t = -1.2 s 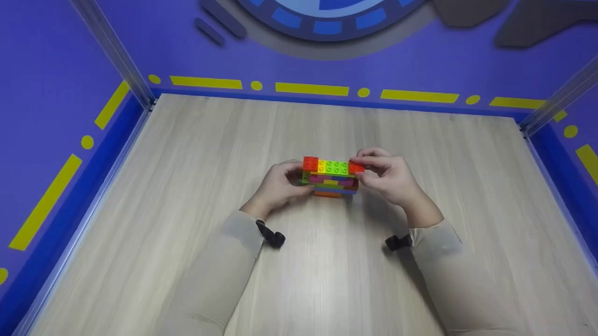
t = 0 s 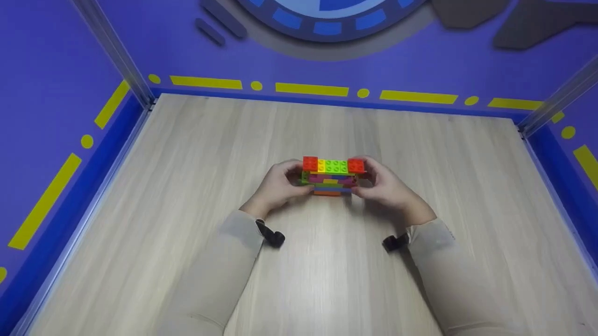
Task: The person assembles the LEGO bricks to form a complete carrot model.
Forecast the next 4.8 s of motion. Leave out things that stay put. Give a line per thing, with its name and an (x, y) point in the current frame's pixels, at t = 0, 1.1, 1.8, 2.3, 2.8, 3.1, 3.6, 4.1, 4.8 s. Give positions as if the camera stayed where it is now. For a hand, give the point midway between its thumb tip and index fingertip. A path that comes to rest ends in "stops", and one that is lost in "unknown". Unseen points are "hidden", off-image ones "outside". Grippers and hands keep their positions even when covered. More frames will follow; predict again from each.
multicolored LEGO carrot model: (332, 177) (329, 171) (334, 159) (336, 160) (336, 163) (336, 163) (336, 165) stops
left hand: (317, 182) (307, 173) (311, 166) (314, 167) (315, 170) stops
right hand: (353, 177) (358, 179) (360, 167) (363, 168) (363, 171) stops

